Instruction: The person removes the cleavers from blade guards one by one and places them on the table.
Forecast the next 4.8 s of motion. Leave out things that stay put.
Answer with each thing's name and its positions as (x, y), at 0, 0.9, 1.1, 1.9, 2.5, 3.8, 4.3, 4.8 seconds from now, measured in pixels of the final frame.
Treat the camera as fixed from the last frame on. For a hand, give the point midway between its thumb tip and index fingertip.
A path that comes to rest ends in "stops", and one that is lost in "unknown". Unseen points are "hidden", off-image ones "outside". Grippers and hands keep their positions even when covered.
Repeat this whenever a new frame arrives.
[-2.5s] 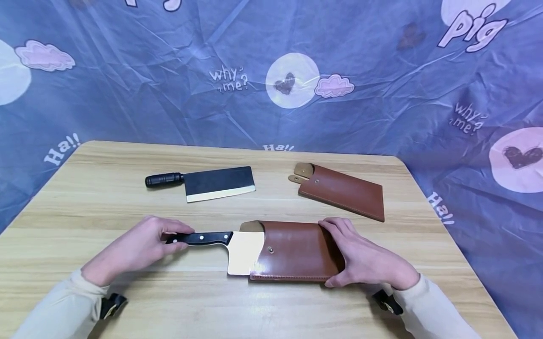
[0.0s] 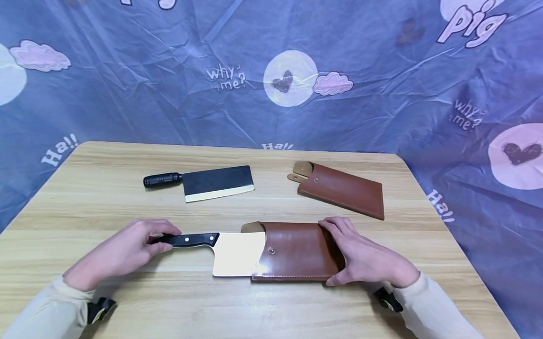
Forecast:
silver cleaver with black riveted handle: (225, 249) (224, 248) (224, 248) (221, 249) (219, 250) (217, 248) (212, 248) (206, 247)
brown leather blade guard: (295, 252) (297, 252) (297, 252) (298, 253) (301, 253) hidden (310, 248) (315, 246)
left hand: (179, 244) (176, 244) (175, 243) (171, 244) (168, 243) (164, 243) (156, 244) (149, 243)

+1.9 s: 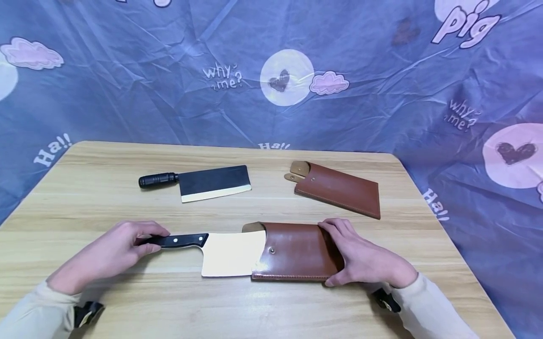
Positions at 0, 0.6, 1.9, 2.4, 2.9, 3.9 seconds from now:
silver cleaver with black riveted handle: (218, 250) (216, 250) (214, 249) (209, 249) (203, 248) (198, 244)
brown leather blade guard: (295, 252) (298, 252) hidden (307, 248) (313, 245) (329, 241)
left hand: (167, 245) (164, 243) (160, 244) (152, 245) (145, 244) (137, 244)

